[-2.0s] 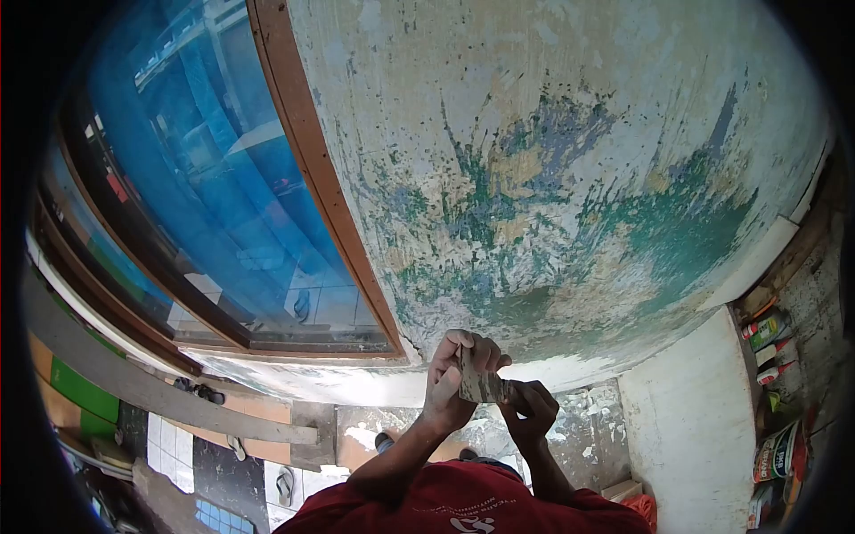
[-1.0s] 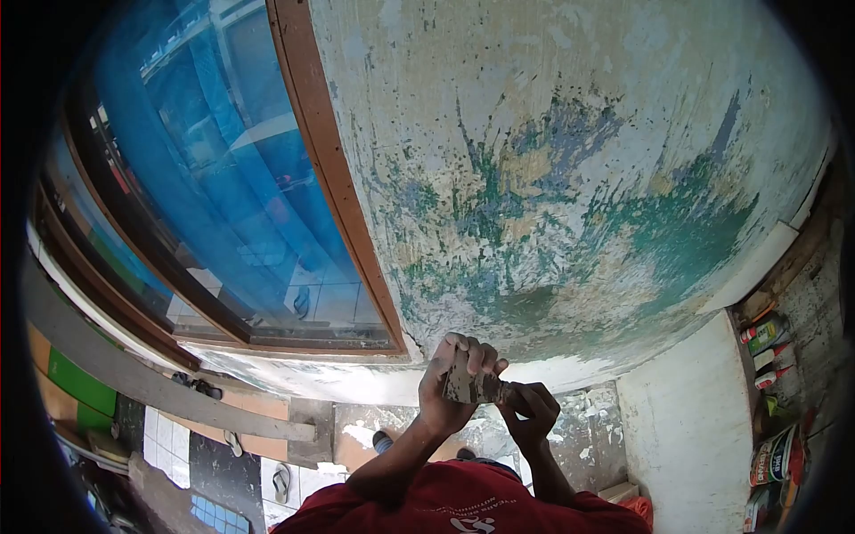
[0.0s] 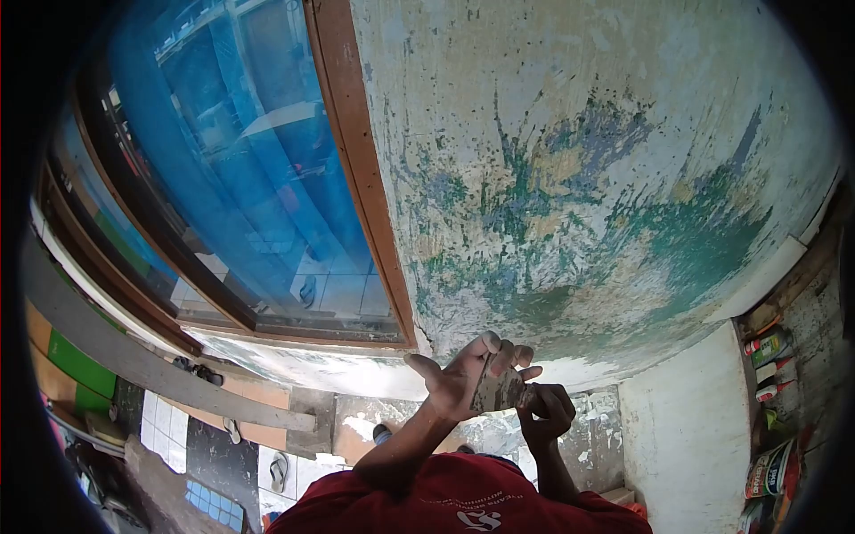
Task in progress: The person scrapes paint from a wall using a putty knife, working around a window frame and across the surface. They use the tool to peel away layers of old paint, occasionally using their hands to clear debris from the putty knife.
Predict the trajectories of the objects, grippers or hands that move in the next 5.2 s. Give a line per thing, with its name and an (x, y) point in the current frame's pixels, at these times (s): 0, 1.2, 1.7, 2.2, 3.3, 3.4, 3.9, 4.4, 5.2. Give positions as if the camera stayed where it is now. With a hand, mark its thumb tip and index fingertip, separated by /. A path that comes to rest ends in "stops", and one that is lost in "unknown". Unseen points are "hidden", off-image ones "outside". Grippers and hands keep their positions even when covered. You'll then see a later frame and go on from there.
paint-stained putty knife with red and gray handle: (518, 395) (517, 312) (514, 331) (513, 336) (502, 326) (502, 333) (485, 358) (510, 322) (520, 315)
left hand: (401, 355)/(501, 343) (513, 279)/(527, 314) (508, 281)/(532, 303) (495, 277)/(528, 289) (481, 260)/(509, 272) (484, 276)/(511, 288) (476, 304)/(502, 317) (504, 269)/(530, 295) (518, 264)/(543, 289)
right hand: (519, 397)/(535, 386) (520, 337)/(500, 361) (521, 348)/(500, 369) (496, 390)/(518, 355) (474, 345)/(501, 349) (480, 352)/(500, 358) (473, 427)/(500, 375) (509, 353)/(497, 341) (519, 340)/(506, 327)

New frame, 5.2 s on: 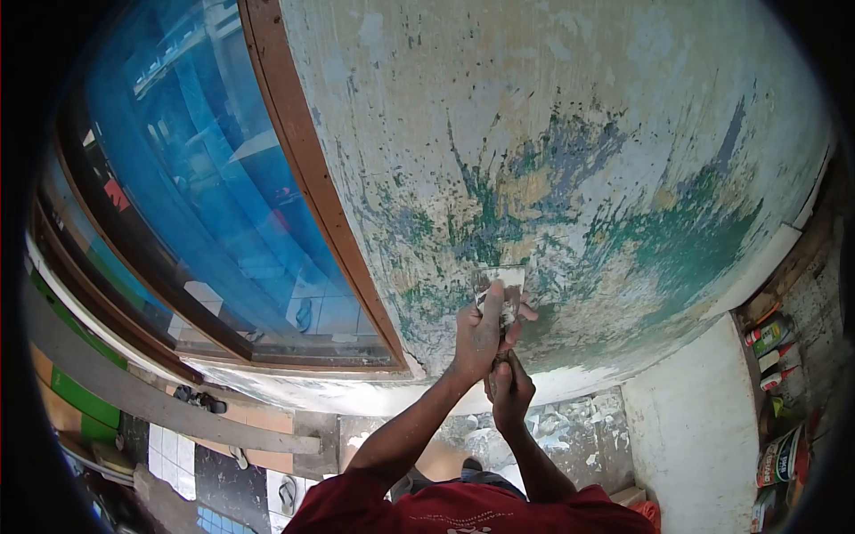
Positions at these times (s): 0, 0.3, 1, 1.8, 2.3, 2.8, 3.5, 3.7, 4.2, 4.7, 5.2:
paint-stained putty knife with red and gray handle: (502, 339) (502, 352) (510, 271) (515, 279) (511, 268) (528, 218) (554, 266) (513, 319) (496, 292) (500, 294) (503, 314)
left hand: (495, 290)/(524, 312) (491, 300)/(524, 318) (501, 194)/(539, 220) (519, 181)/(550, 210) (512, 149)/(552, 184) (529, 87)/(566, 133) (538, 150)/(582, 188) (505, 234)/(540, 256) (480, 195)/(519, 215) (499, 187)/(539, 220) (495, 203)/(531, 241)
right hand: (503, 364)/(491, 350) (503, 376)/(494, 370) (516, 312)/(490, 310) (519, 318)/(492, 307) (523, 299)/(489, 318) (534, 259)/(496, 271) (562, 305)/(530, 312) (515, 351)/(494, 353) (494, 322)/(472, 325) (497, 322)/(474, 330) (498, 333)/(477, 332)

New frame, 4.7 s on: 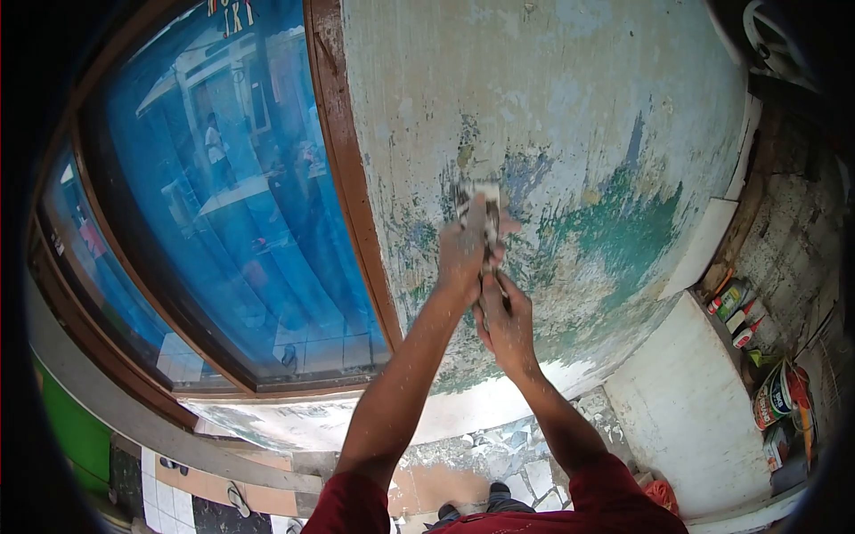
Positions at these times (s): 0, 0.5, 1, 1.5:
paint-stained putty knife with red and gray handle: (488, 262) (491, 275) (480, 288) (464, 278)
left hand: (480, 198)/(504, 217) (478, 208)/(501, 229) (461, 237)/(488, 248) (447, 224)/(474, 238)
right hand: (489, 278)/(474, 290) (491, 285)/(476, 292) (479, 310)/(468, 310) (463, 296)/(452, 304)

